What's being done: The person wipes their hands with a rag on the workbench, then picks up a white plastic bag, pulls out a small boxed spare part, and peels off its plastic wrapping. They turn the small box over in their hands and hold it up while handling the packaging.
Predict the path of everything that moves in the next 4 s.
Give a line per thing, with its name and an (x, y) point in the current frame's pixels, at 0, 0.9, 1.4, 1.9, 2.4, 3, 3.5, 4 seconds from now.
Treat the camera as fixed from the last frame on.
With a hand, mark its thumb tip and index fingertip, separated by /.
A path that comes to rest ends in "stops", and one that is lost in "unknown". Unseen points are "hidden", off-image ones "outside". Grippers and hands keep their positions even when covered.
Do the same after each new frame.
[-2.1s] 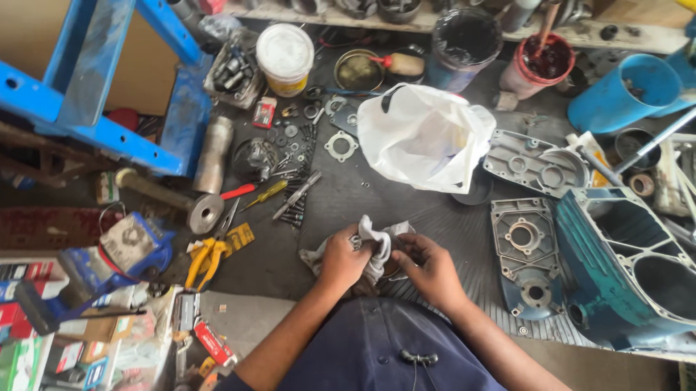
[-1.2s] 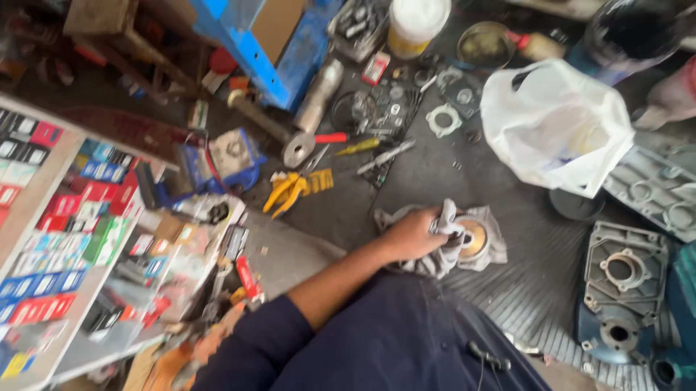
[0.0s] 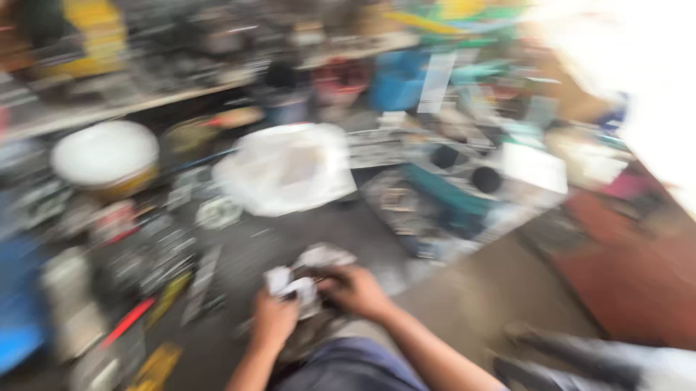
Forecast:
grey rag: (299, 293) (296, 293) (288, 295) (291, 304) (292, 295) (270, 305) stops
round metal gear: (319, 285) (316, 272) (299, 278) (311, 277) (342, 252) (274, 283) (152, 262) (29, 219)
left hand: (294, 297)/(293, 280) (300, 271)/(292, 258) (291, 278)/(290, 263) (301, 286)/(296, 264) (300, 291)/(306, 250) (281, 312)/(252, 257) (146, 272)/(132, 242) (74, 216)/outside
right hand: (325, 287)/(322, 273) (329, 281)/(332, 268) (314, 297)/(318, 264) (324, 275)/(324, 263) (352, 253)/(355, 238) (282, 281)/(281, 264) (285, 293)/(277, 281) (286, 289)/(282, 279)

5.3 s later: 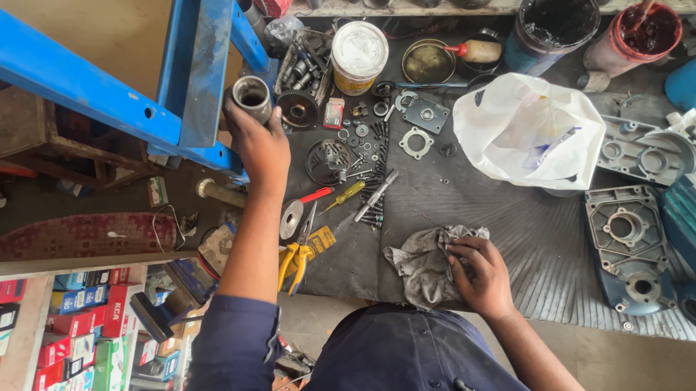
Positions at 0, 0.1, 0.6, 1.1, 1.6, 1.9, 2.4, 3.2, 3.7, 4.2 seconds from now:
grey rag: (428, 263) (428, 263) (428, 263) (428, 263) (428, 263) (428, 263) (428, 263) (428, 263) (441, 267) (457, 243)
flanged steel shaft: (231, 197) (231, 197) (231, 197) (240, 209) outside (68, 300) (291, 115) (260, 79) (276, 67) (276, 67)
left hand: (279, 111)/(226, 93) (272, 104)/(215, 95) (293, 168)/(262, 147) (278, 211)/(264, 206) (56, 237)/(30, 227) (197, 256)/(179, 247) (321, 147)/(303, 138) (308, 24)/(302, 21) (424, 273)/(427, 259) (435, 246)/(433, 240)
right hand: (450, 259)/(452, 249) (451, 259)/(453, 249) (452, 261)/(454, 250) (452, 262)/(453, 250) (451, 261)/(452, 249) (452, 262)/(453, 250) (452, 264)/(454, 253) (453, 263)/(455, 252) (466, 269)/(468, 255) (488, 262)/(494, 247)

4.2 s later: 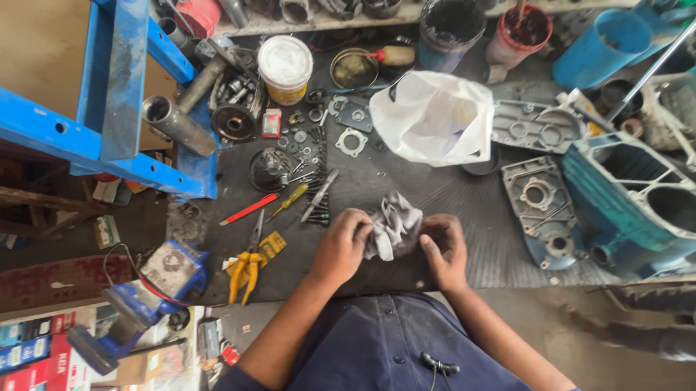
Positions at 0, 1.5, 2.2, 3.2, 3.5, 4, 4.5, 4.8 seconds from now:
grey rag: (394, 226) (433, 218) (347, 233) stops
white printed plastic bag: (433, 118) (436, 120) (535, 78) (538, 81) (471, 110) (399, 149) (460, 216) (427, 239)
small dark ring: hidden hidden (380, 147) (335, 129) stops
left hand: (372, 230)/(369, 225) (421, 256)/(430, 229) (383, 146)/(379, 139) (361, 124)/(354, 100) (479, 139)/(464, 84) (469, 180)/(448, 145) (379, 246)/(385, 220) (384, 245)/(372, 236)
right hand: (421, 238)/(426, 225) (486, 132)/(506, 114) (466, 178)/(520, 153) (536, 125)/(599, 97) (446, 176)/(450, 169) (517, 223)/(510, 178) (538, 198)/(535, 182) (472, 206)/(482, 180)

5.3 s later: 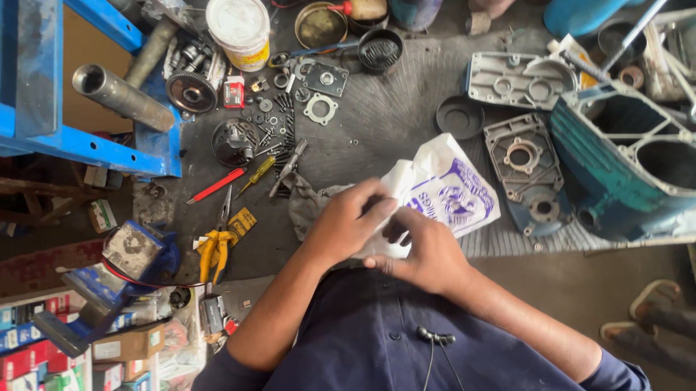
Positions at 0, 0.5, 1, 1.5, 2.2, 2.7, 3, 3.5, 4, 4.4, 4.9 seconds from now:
white printed plastic bag: (435, 195) (409, 202) (409, 210) (413, 221) (410, 211) (436, 201) (443, 188) (458, 165) stops
small yellow and blue box: hidden hidden hidden hidden hidden hidden (387, 231) (435, 178) (426, 202) (445, 153) (447, 170)
clear plastic pouch: hidden hidden hidden (347, 242) hidden hidden hidden (313, 237) stops
left hand: (390, 204)/(386, 203) (385, 218)/(386, 196) (406, 225)/(411, 203) (349, 231)/(363, 210) (435, 231)/(461, 204) (433, 232)/(439, 182) (366, 242)/(375, 204) (424, 208)/(423, 180) (415, 216)/(415, 194) (416, 193)/(412, 181) (365, 163)/(385, 152)
right hand: (378, 257)/(393, 226) (479, 244)/(481, 231) (460, 258)/(463, 246) (472, 242)/(471, 239) (436, 256)/(438, 238) (432, 224)/(431, 203) (416, 209)/(408, 192) (455, 181)/(411, 172) (437, 213)/(407, 198) (466, 170)/(464, 137) (435, 191)/(443, 160)

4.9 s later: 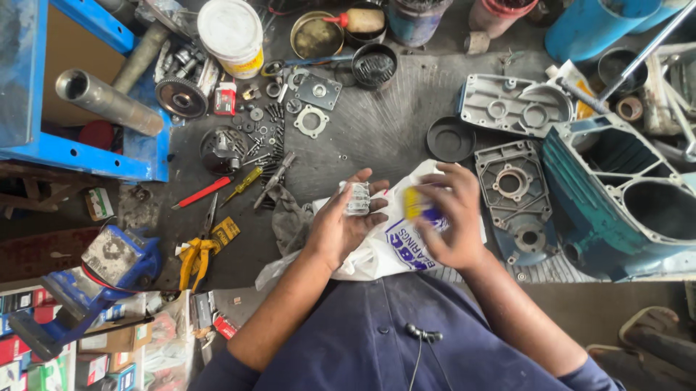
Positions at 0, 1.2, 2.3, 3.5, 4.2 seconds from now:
small yellow and blue box: (422, 205) (405, 217) stops
steel ball bearing: (356, 199) (380, 219) (366, 209) (393, 126) (364, 110)
small printed plastic wrapper: (356, 199) (384, 219) (373, 210) (353, 220) (348, 217)
left hand: (347, 185)/(369, 173) (379, 217)/(378, 209) (354, 177)/(359, 186) (356, 225)/(355, 213) (356, 214)/(353, 205)
right hand: (412, 222)/(422, 191) (396, 216)/(399, 210) (398, 221)/(399, 221) (389, 137)/(390, 130) (404, 198)/(405, 169)

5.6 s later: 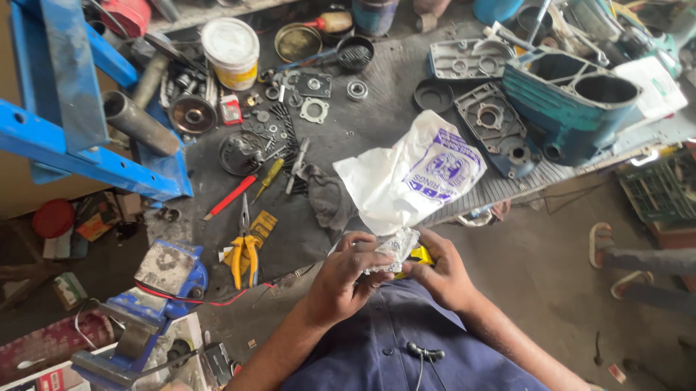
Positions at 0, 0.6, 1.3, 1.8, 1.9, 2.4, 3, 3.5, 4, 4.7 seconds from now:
white printed plastic bag: (413, 174) (413, 174) (413, 174) (413, 174) (412, 168) (426, 167) (425, 176) (406, 190) (423, 164) (428, 148)
small yellow and blue box: (418, 256) (398, 279) (361, 281) (265, 320) (261, 316) stops
small yellow and blue box: hidden hidden hidden hidden hidden (429, 186) hidden hidden (305, 150) (439, 160)
small printed plastic wrapper: (394, 249) (397, 267) (353, 270) hidden hidden hidden hidden hidden hidden hidden
left hand: (393, 277)/(386, 260) (379, 275)/(386, 262) (355, 275)/(358, 249) (268, 337)/(267, 318) (285, 335)/(279, 310) (384, 227)/(399, 209) (448, 170)/(462, 152) (426, 193)/(439, 172) (323, 167)/(313, 144) (449, 170)/(439, 151)
right hand: (407, 263)/(397, 236) (412, 273)/(389, 252) (369, 268)/(370, 250) (374, 229)/(385, 200) (380, 225)/(390, 203) (453, 204)/(453, 199) (511, 202)/(509, 189) (491, 169)/(489, 153) (440, 198)/(430, 183) (477, 165)/(451, 165)

